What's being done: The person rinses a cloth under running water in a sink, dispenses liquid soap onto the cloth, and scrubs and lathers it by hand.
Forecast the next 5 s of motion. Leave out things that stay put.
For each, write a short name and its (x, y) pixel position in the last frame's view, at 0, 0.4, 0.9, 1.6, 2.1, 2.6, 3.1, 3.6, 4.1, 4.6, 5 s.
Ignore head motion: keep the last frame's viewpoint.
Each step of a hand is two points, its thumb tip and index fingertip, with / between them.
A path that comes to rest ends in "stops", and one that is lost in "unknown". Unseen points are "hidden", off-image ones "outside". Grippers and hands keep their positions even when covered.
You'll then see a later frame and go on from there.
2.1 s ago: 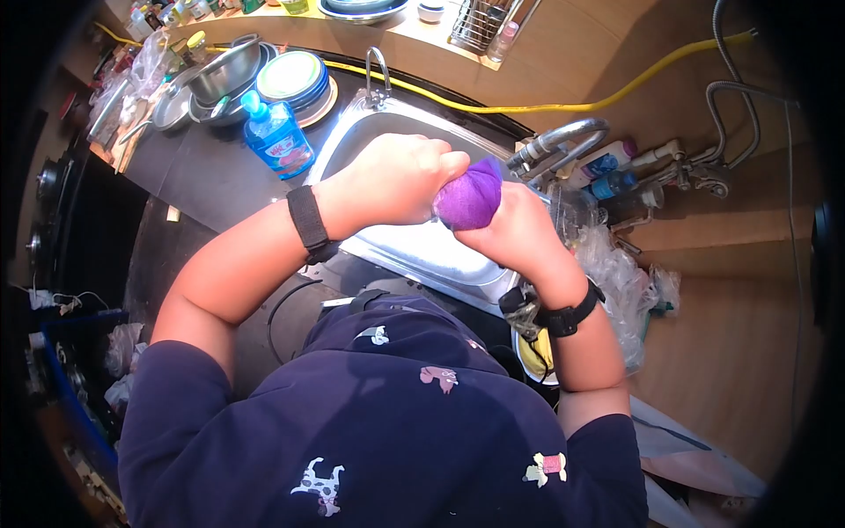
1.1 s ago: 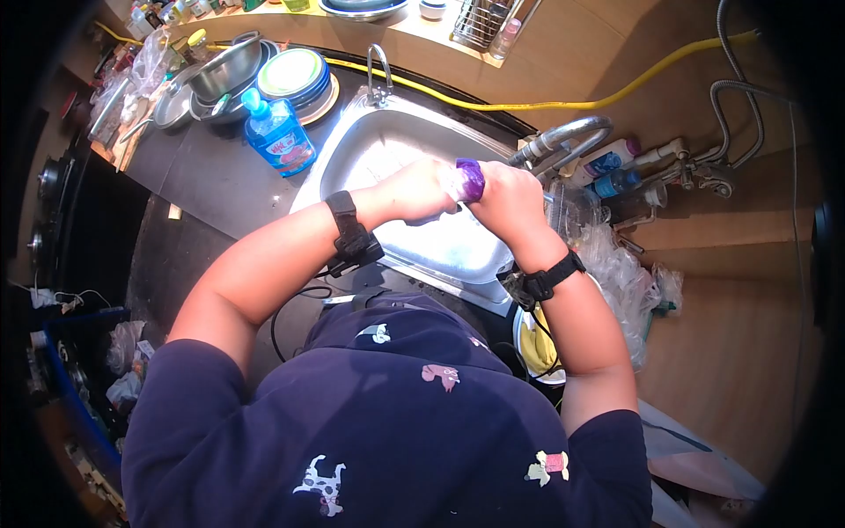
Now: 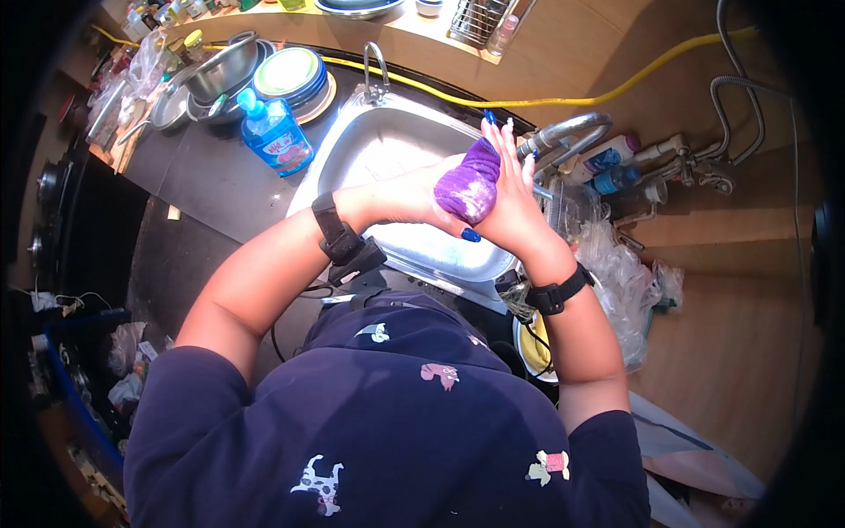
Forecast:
purple cloth: (469, 185) (473, 175) (475, 183) (472, 183) (475, 180) (480, 184) (480, 191) (465, 205) (467, 194) (436, 155) (443, 186)
left hand: (462, 237)/(484, 173) (471, 229)/(486, 169) (486, 217)/(494, 166) (473, 211)/(489, 188) (475, 214)/(488, 189) (475, 209)/(488, 187) (473, 222)/(484, 205) (473, 224)/(478, 199) (470, 215)/(461, 154) (406, 155)/(461, 152) (450, 217)/(464, 209)
right hand: (449, 206)/(487, 127) (465, 241)/(481, 133) (436, 219)/(474, 140) (440, 208)/(460, 163) (444, 200)/(466, 171) (446, 198)/(470, 154) (446, 197)/(471, 182) (457, 181)/(466, 186) (508, 160)/(473, 168) (443, 187)/(461, 133) (414, 230)/(435, 151)

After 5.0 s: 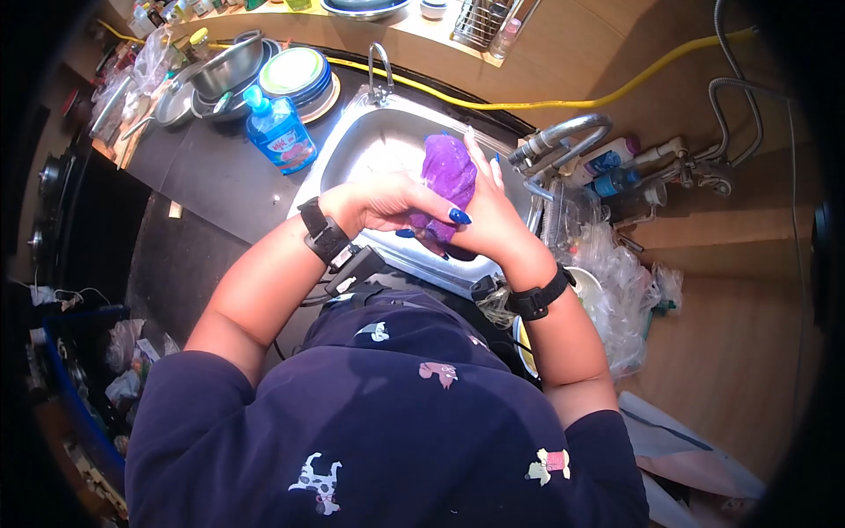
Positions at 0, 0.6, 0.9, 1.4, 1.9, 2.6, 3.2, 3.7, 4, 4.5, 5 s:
purple cloth: (446, 182) (450, 178) (457, 174) (469, 175) (475, 184) (479, 181) (477, 194) (478, 199) (482, 183) (487, 192) (485, 193)
left hand: (453, 212)/(466, 204) (475, 203)/(471, 190) (469, 191)/(476, 177) (481, 206)/(458, 153) (477, 213)/(468, 186) (481, 210)/(480, 205) (479, 230)/(483, 202) (473, 229)/(475, 205) (483, 208)/(487, 186) (484, 205)/(489, 194) (473, 199)/(475, 194)
right hand: (418, 225)/(439, 148) (421, 238)/(439, 159) (441, 177)/(441, 153) (494, 145)/(460, 140) (521, 144)/(491, 145) (534, 141)/(504, 145) (512, 143)/(489, 145) (517, 141)/(493, 158) (506, 148)/(472, 149) (521, 137)/(499, 152) (520, 139)/(504, 151)

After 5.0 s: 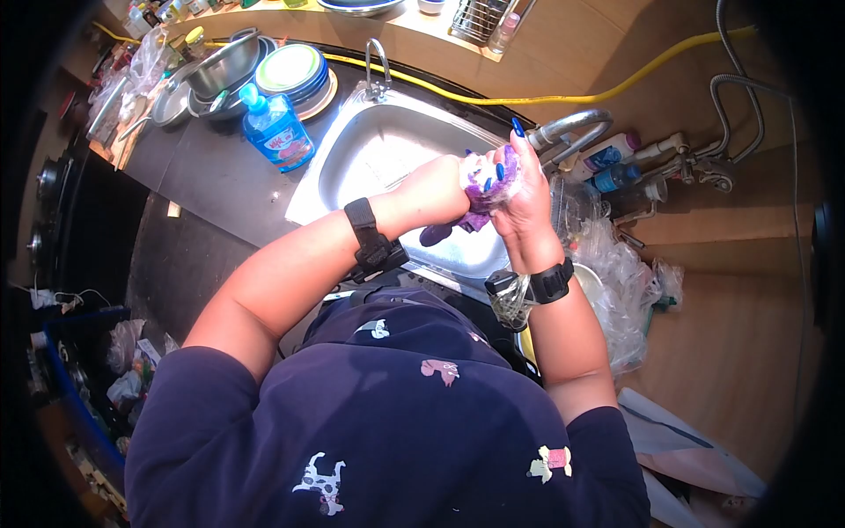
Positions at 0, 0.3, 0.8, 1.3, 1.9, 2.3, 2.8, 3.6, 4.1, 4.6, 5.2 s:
purple cloth: (485, 190) (484, 183) (480, 164) (465, 173) (475, 177) (473, 193) (485, 192) (471, 183) (468, 174) (459, 181) (458, 187)
left hand: (472, 196)/(474, 191) (462, 191)/(466, 177) (441, 165)/(470, 139) (456, 128)/(473, 135) (474, 137)/(452, 113) (479, 215)/(493, 199) (473, 226)/(480, 209) (468, 203)/(481, 157) (458, 200)/(461, 109) (457, 194)/(473, 197) (447, 201)/(463, 195)
right hand: (520, 135)/(503, 148) (523, 135)/(508, 151) (544, 134)/(517, 138) (506, 137)/(466, 133) (509, 139)/(483, 129) (498, 143)/(485, 128) (497, 142)/(478, 160) (482, 145)/(476, 123) (485, 148)/(466, 142) (461, 167)/(465, 157) (461, 169)/(470, 164)

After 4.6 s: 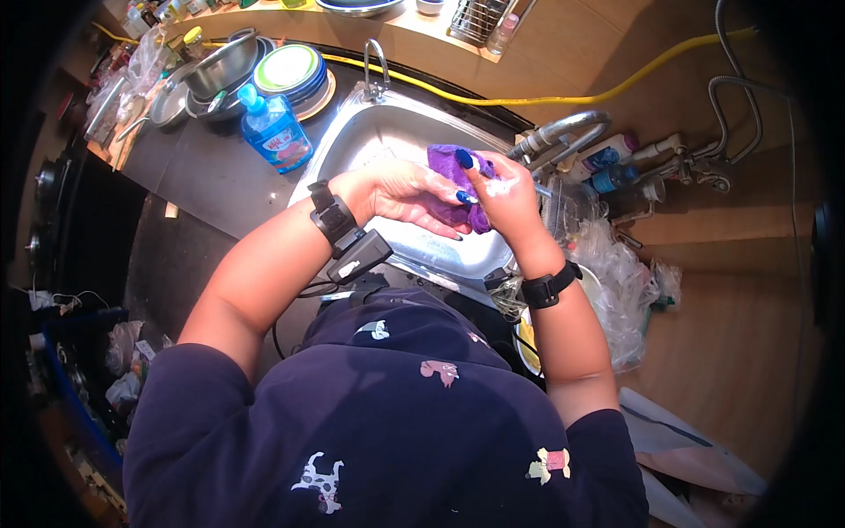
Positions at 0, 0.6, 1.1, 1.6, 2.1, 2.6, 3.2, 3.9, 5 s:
purple cloth: (458, 182) (458, 188) (455, 187) (452, 175) (451, 144) (453, 130) (447, 108) (431, 139) (458, 142)
left hand: (457, 195)/(473, 198) (446, 202)/(463, 196) (467, 197)/(477, 195) (449, 192)/(465, 176) (439, 125)/(439, 123) (465, 131)/(470, 118) (452, 105)/(452, 96) (421, 112)/(438, 115) (433, 140)/(451, 135)
right hand: (461, 169)/(465, 158) (460, 170)/(469, 165) (456, 172)/(466, 163) (462, 152)/(462, 138) (452, 161)/(479, 133) (464, 153)/(476, 153) (463, 154)/(470, 115) (441, 193)/(462, 147) (493, 149)/(468, 149)

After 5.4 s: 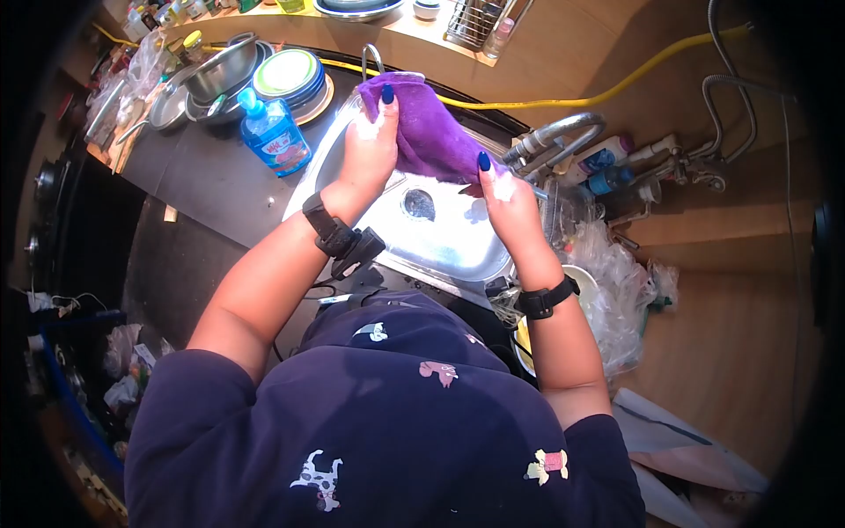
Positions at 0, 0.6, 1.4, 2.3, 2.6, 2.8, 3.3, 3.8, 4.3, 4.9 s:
purple cloth: (428, 132) (461, 149) (470, 156) (465, 173) (486, 164) (485, 173) (480, 190) (484, 185) (484, 151) (485, 164)
left hand: (396, 95)/(407, 98) (448, 101)/(450, 119) (471, 126)/(467, 136) (444, 107)/(489, 124) (467, 209)/(453, 126) (468, 224)/(478, 183) (474, 218)/(478, 202) (472, 204)/(476, 192) (443, 159)/(430, 158) (476, 177)/(467, 176)
right hand: (479, 169)/(481, 172) (486, 141)/(485, 139) (469, 126)/(464, 128) (470, 144)/(460, 125) (526, 126)/(495, 115) (520, 123)/(493, 117) (526, 124)/(497, 127) (525, 128)/(502, 129) (541, 129)/(521, 110) (507, 131)/(482, 146)

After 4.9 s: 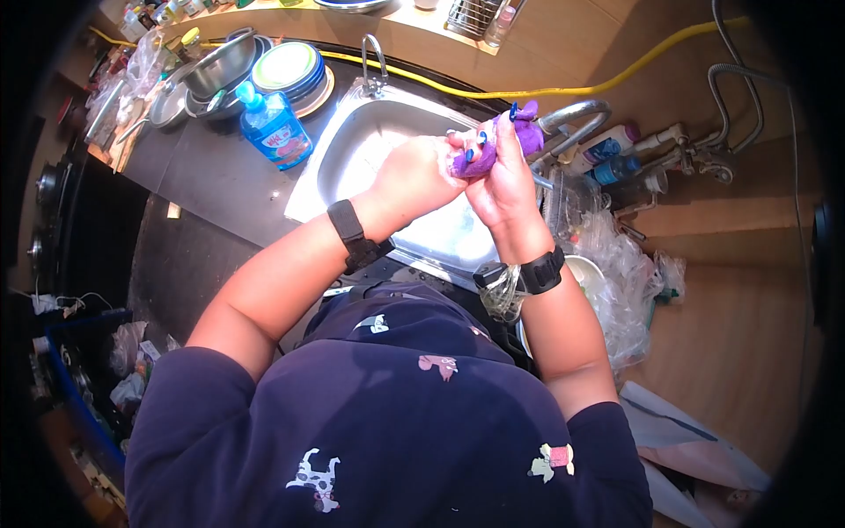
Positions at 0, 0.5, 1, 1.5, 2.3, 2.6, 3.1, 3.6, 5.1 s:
purple cloth: (488, 152) (490, 152) (491, 149) (479, 133) (474, 163) (475, 170) (475, 158) (489, 151) (473, 163)
left hand: (479, 165)/(470, 164) (472, 171)/(464, 167) (462, 166)/(458, 152) (435, 146)/(429, 136) (433, 157)/(432, 145) (440, 162)/(438, 154) (457, 183)/(475, 159) (458, 202)/(462, 196) (450, 202)/(455, 190)
right hand: (510, 117)/(485, 133) (509, 117)/(481, 132) (518, 116)/(500, 135) (527, 116)/(512, 94) (542, 114)/(522, 135) (540, 116)/(525, 141) (507, 119)/(478, 127) (483, 129)/(457, 140) (489, 123)/(466, 134)

